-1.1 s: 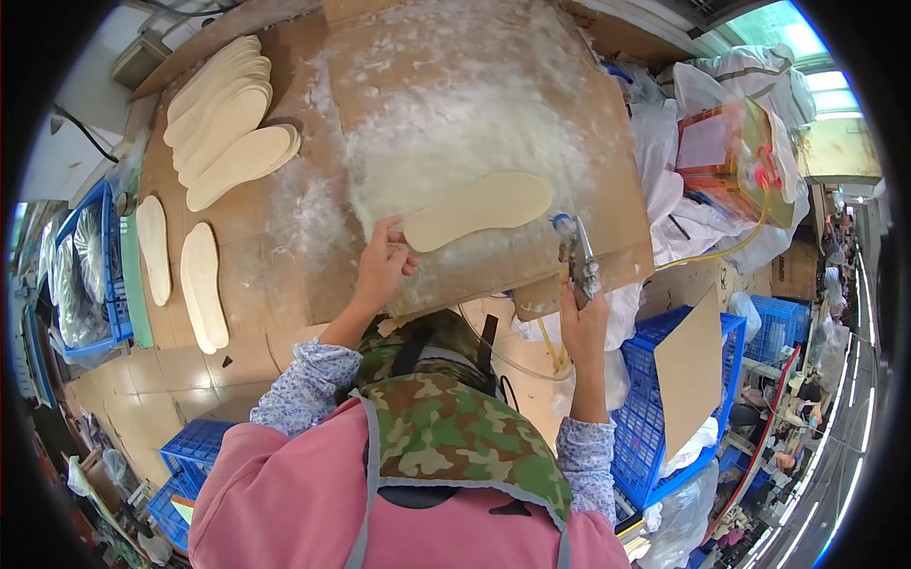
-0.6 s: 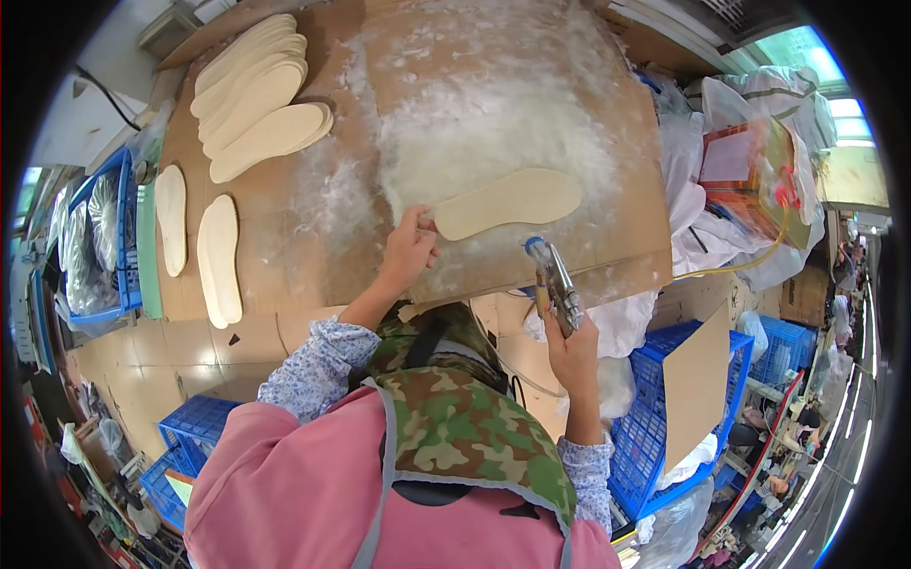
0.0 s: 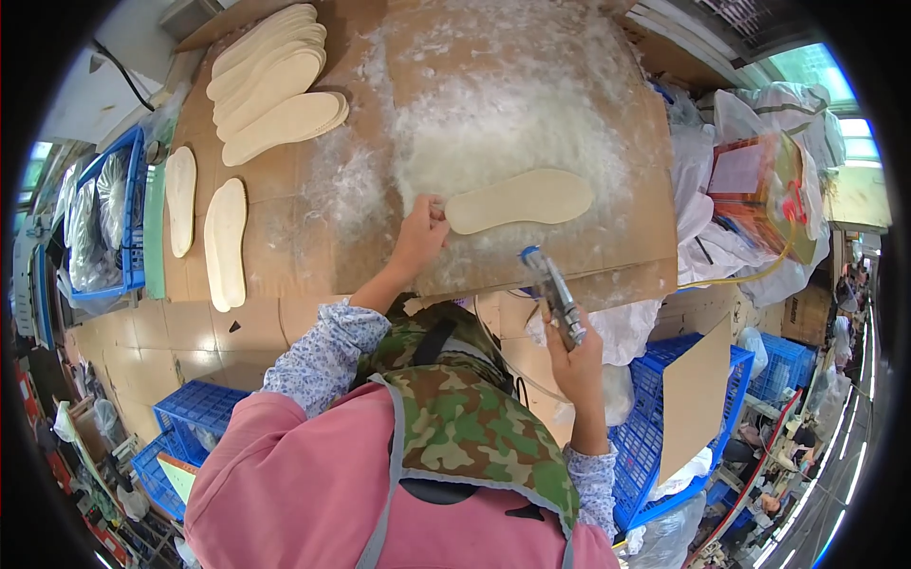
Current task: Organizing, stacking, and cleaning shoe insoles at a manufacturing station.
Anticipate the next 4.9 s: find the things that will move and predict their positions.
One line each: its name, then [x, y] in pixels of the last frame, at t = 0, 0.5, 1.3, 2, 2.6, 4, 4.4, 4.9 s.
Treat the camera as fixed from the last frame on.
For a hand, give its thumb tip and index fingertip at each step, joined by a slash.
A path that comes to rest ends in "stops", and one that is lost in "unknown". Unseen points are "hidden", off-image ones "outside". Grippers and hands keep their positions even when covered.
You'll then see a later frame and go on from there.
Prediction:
metal spray gun with blue nozzle: [554, 293] [623, 276] [553, 244] [575, 313] [571, 321] [599, 280] [572, 293] [518, 303]
cream shoe insole: [520, 199] [489, 201] [253, 228] [245, 243] stops
cream shoe insole: [280, 124] [280, 124] [280, 124] [281, 120] [504, 206] stops
left hand: [445, 223]/[440, 201] [432, 220]/[439, 192] [239, 274]/[225, 264] [230, 134]/[228, 128] [441, 225]/[443, 202] [433, 224]/[435, 208] [429, 227]/[436, 207] [426, 229]/[439, 209]
right hand: [550, 329]/[553, 309] [600, 308]/[605, 289] [547, 280]/[549, 262] [551, 347]/[555, 336] [555, 356]/[560, 336] [582, 306]/[591, 296] [559, 321]/[566, 312] [513, 339]/[520, 320]

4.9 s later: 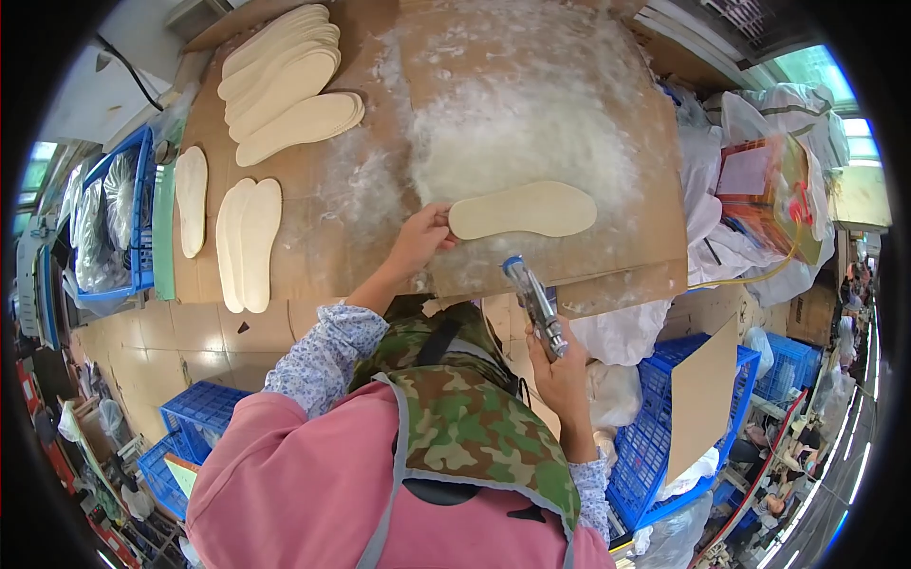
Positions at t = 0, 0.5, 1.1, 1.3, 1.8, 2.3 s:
metal spray gun with blue nozzle: [537, 303] [573, 297] [594, 262] [575, 252] [573, 271] [595, 318]
cream shoe insole: [521, 209] [526, 209] [324, 192] [269, 250] stops
left hand: [444, 230]/[457, 210] [452, 218]/[459, 204] [287, 270]/[277, 245] [266, 308]/[254, 292] [302, 252]/[300, 253] [507, 195]/[516, 187]
right hand: [532, 339]/[539, 320] [561, 331]/[568, 313] [583, 297]/[584, 278] [567, 290]/[565, 273] [558, 307]/[559, 290] [577, 352]/[577, 349]

